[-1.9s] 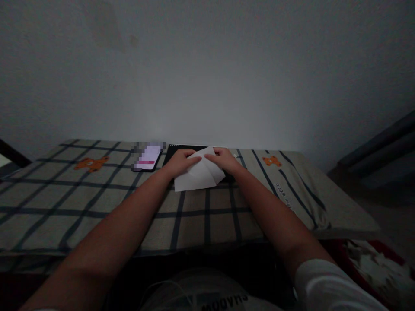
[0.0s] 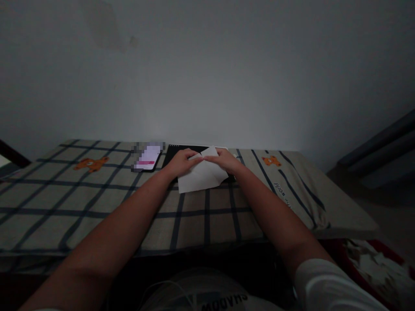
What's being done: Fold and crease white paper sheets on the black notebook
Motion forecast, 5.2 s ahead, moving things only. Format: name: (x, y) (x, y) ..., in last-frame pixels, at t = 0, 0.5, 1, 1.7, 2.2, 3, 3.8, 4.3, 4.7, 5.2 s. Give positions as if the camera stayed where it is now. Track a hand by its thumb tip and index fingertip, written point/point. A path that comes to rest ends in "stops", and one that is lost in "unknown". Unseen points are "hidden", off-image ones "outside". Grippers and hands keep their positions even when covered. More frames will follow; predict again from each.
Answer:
white paper sheet: (203, 173) (202, 173) (202, 173) (201, 173) (201, 173) (201, 173) (200, 164) stops
left hand: (204, 158)/(202, 159) (202, 157)/(201, 159) (202, 159)/(201, 160) (202, 161)/(200, 162) (201, 161)/(200, 161) (201, 162)/(199, 163) (205, 168)/(206, 156) stops
right hand: (205, 159)/(204, 158) (204, 158)/(204, 158) (205, 159)/(204, 158) (204, 161)/(204, 160) (204, 161)/(203, 159) (204, 163)/(202, 160) (208, 156)/(208, 156) (213, 157)/(210, 154) (216, 157)/(214, 149) (217, 159)/(212, 154)

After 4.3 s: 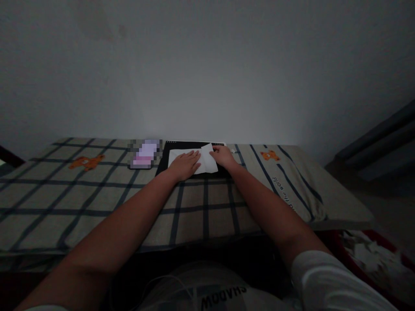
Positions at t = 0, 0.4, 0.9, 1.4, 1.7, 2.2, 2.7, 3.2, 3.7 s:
white paper sheet: (196, 161) (196, 161) (196, 160) (196, 161) (196, 161) (195, 160) (195, 153) (199, 149) (201, 152)
left hand: (199, 164)/(200, 155) (200, 166)/(201, 155) (201, 166)/(202, 155) (201, 166)/(202, 156) (201, 166)/(202, 155) (200, 165)/(201, 157) (200, 160)/(199, 150) (197, 149)/(192, 139) (200, 149)/(200, 141)
right hand: (211, 153)/(208, 150) (213, 153)/(212, 145) (215, 155)/(210, 150) (215, 155)/(210, 151) (210, 153)/(211, 150) (214, 156)/(210, 151) (210, 151)/(208, 140) (207, 147)/(205, 146) (204, 148)/(203, 144)

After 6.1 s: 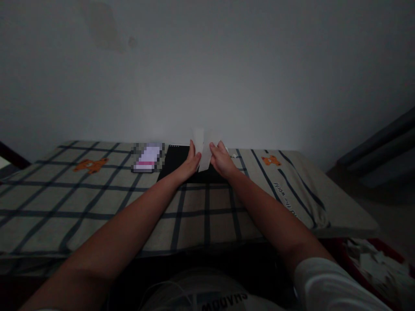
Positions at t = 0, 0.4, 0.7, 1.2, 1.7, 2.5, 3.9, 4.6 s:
white paper sheet: (202, 150) (201, 147) (200, 142) (202, 140) (200, 140) (204, 144) (201, 154) (204, 154)
right hand: (209, 143)/(209, 137) (208, 147)/(205, 141) (206, 148)/(204, 142) (209, 144)/(208, 137) (206, 146)/(205, 139) (206, 146)/(203, 140) (208, 152)/(211, 150) (206, 151)/(207, 149)

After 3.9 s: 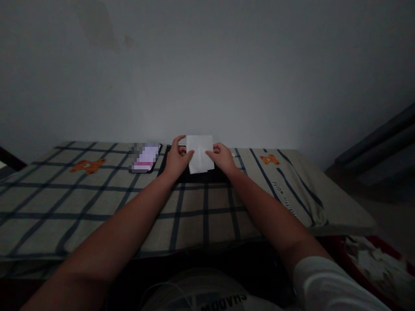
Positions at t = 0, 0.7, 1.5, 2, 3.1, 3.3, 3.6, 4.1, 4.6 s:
left hand: (194, 152)/(185, 137) (200, 156)/(197, 143) (201, 154)/(200, 151) (198, 153)/(184, 137) (197, 150)/(194, 145) (197, 152)/(191, 144) stops
right hand: (206, 152)/(210, 150) (205, 151)/(205, 149) (202, 153)/(201, 150) stops

